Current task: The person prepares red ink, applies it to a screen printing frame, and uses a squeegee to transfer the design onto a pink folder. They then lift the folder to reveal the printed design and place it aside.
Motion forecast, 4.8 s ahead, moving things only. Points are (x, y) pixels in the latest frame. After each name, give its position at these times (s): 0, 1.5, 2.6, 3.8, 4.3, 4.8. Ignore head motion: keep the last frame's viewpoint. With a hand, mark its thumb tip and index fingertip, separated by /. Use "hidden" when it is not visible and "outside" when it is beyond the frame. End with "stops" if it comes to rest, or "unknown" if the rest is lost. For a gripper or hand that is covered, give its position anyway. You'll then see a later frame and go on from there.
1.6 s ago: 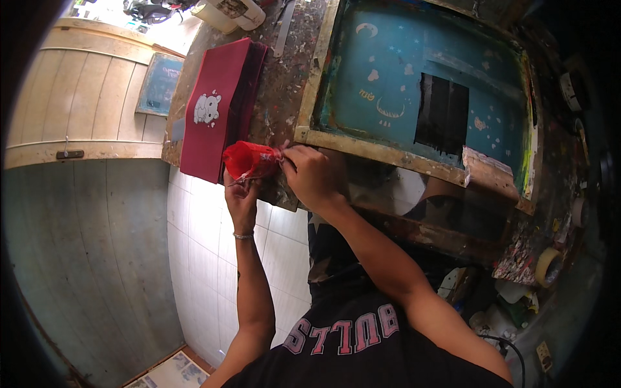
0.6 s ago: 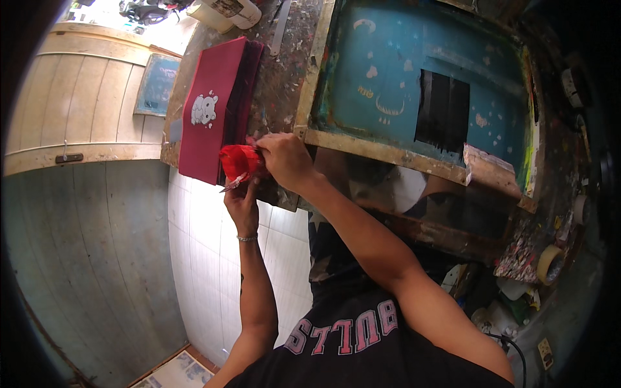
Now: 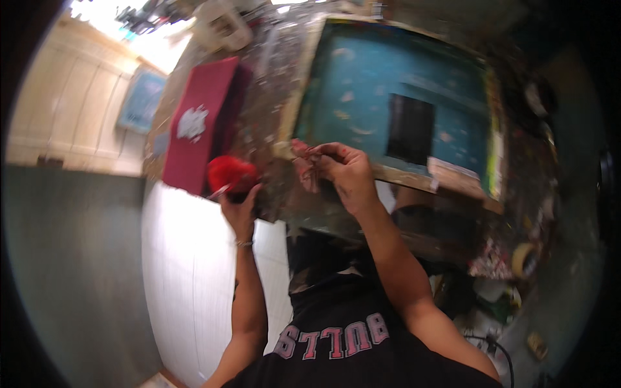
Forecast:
red ink cup: (233, 176) (374, 117) (501, 79) (519, 90) stops
ink-stained spoon: (219, 191) (298, 101) (496, 73) hidden hidden hidden
pink rag: (306, 167) (539, 226) (537, 239) (537, 239) (539, 232) (548, 234)
left hand: (255, 189)/(231, 179) (368, 148)/(359, 132) (503, 101)/(490, 81) (523, 155)/(528, 175) (543, 222)/(542, 217) (539, 240)/(541, 235)
right hand: (307, 157)/(304, 154) (549, 238)/(555, 227) (535, 256)/(539, 249) (528, 281)/(537, 276) (542, 242)/(545, 237) (550, 246)/(553, 240)

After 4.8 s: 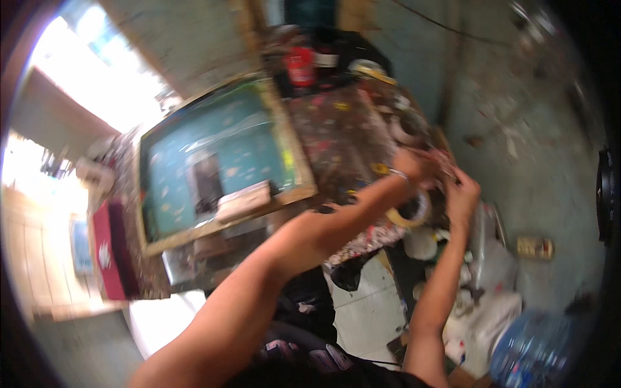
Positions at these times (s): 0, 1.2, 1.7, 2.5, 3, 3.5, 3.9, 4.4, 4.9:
pink rag: (439, 165) (428, 176) stops
yellowish packing tape roll: (409, 208) (414, 202) (382, 270) (314, 300) (309, 370) (403, 208) (390, 212) stops
piece of clear tape: hidden hidden hidden hidden hidden (209, 285) (230, 244) (216, 248) (250, 231)
left hand: (437, 176)/(436, 170) (397, 195)/(402, 189) (362, 247)/(360, 244) (235, 311)/(233, 312) outside (198, 277)/(191, 274) (229, 241)/(223, 237) (220, 246)/(214, 240) (226, 246)/(214, 217)
right hand: (447, 174)/(450, 165) (406, 222)/(412, 214) (382, 279)/(391, 269) (288, 333)/(288, 322) outside (380, 225)/(387, 190) (261, 269)/(289, 204) (241, 242)/(243, 221) (263, 234)/(262, 231)

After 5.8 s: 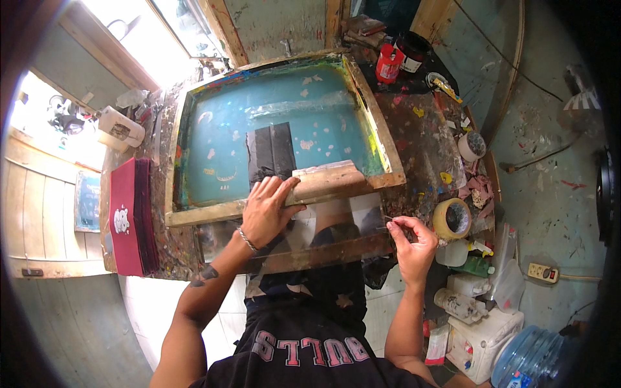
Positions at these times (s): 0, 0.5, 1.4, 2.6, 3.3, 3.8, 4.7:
piece of clear tape: (376, 222) (383, 136) outside (352, 17) outside outside outside
wooden screen printing frame: (278, 134) (282, 44) (260, 9) (263, 21) (259, 8) stops
left hand: (302, 208)/(296, 178) (245, 29)/(228, 13) outside outside outside outside outside
right hand: (391, 223)/(396, 220) (386, 141)/(393, 135) outside (343, 14)/(351, 7) outside outside outside

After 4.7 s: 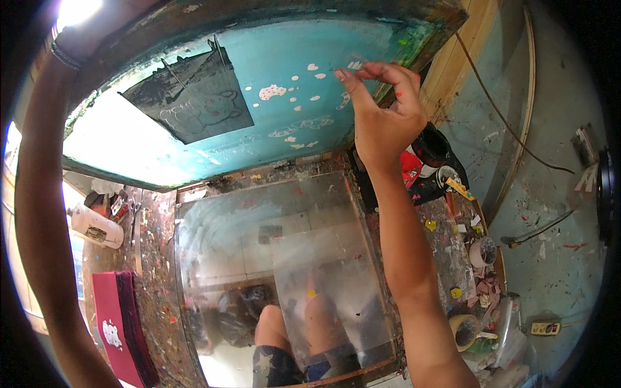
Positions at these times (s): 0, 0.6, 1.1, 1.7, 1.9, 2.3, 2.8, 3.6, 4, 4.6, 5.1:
piece of clear tape: (349, 70) (351, 71) (356, 80) (366, 95) (362, 117) hidden hidden hidden hidden hidden hidden
wooden screen printing frame: (247, 99) (258, 96) (257, 100) (259, 110) (256, 111) (259, 119) (256, 133) (265, 278) (247, 273) stops
left hand: outside/(182, 34) outside/(216, 15) outside/(232, 22) (265, 19)/(228, 41) (269, 20)/(230, 44) (277, 35)/(233, 58) (273, 81)/(220, 94) (313, 350)/(296, 342) outside outside outside
right hand: (344, 74)/(365, 67) (343, 74)/(376, 65) (352, 81)/(402, 73) (383, 99)/(405, 114) (378, 110)/(402, 122) (359, 108)/(392, 119) (389, 123)/(419, 144) outside outside (260, 357)/(263, 357) (285, 277)/(292, 274)

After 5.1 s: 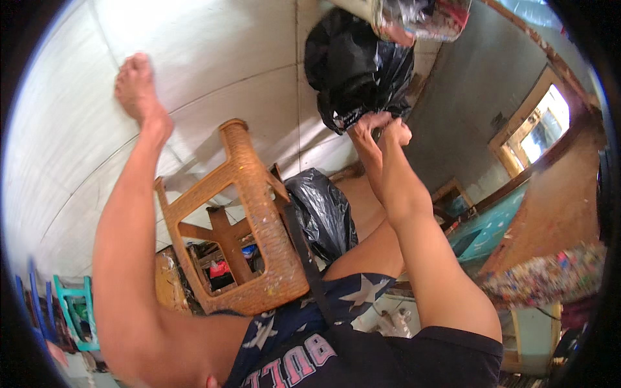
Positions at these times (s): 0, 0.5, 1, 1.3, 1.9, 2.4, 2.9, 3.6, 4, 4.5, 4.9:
wooden squeegee: hidden (417, 87) (410, 76) (417, 91) (419, 128) (315, 128) outside (447, 319) (437, 281) (430, 274) (426, 274)
left hand: (154, 107)/(117, 88) (165, 62)/(142, 47) (169, 64)/(137, 51) (167, 70)/(156, 43) (151, 53)/(137, 54) (145, 63)/(134, 56) (170, 217)/(170, 216) (353, 294)/(358, 274) (452, 287)/(468, 280) (443, 270)/(456, 264) (455, 281)/(467, 278)
right hand: (396, 118)/(393, 122) (407, 109)/(408, 112) (399, 77)/(415, 85) (406, 90)/(416, 97) (410, 120)/(416, 126) (309, 150)/(323, 131) outside (437, 325)/(446, 313) (425, 286)/(440, 284) (423, 285)/(432, 276) (429, 272)/(429, 270)

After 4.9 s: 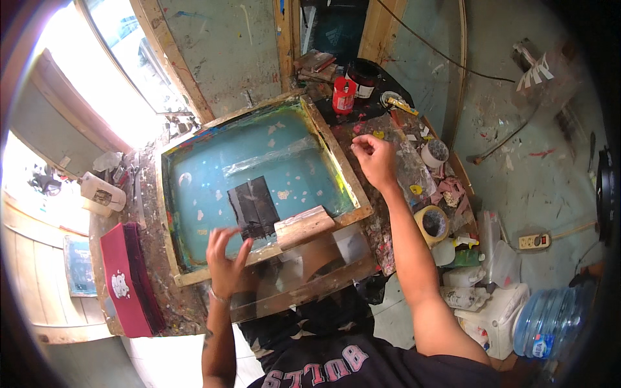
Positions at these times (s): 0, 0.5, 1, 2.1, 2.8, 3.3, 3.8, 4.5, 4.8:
red ink cup: (343, 96) (341, 94) (337, 85) (236, 212) (243, 213) (234, 250) (234, 247) (251, 167) (243, 169)
ink-stained spoon: hidden hidden (348, 82) (235, 210) (235, 206) (219, 252) (228, 245) (277, 132) (284, 123)
left hand: (251, 242)/(239, 231) (349, 118)/(326, 97) (350, 100)/(331, 87) (249, 224)/(223, 202) (255, 226)/(230, 201) (250, 258)/(216, 238) (250, 259)/(217, 238) (258, 189)/(240, 161) (252, 188)/(235, 162)
right hand: (352, 146)/(355, 141) (339, 92)/(343, 82) (347, 73)/(348, 70) (242, 205)/(234, 198) (244, 206)/(237, 200) (238, 257)/(224, 250) (237, 239)/(234, 233) (292, 103)/(288, 107) (308, 92)/(303, 95)

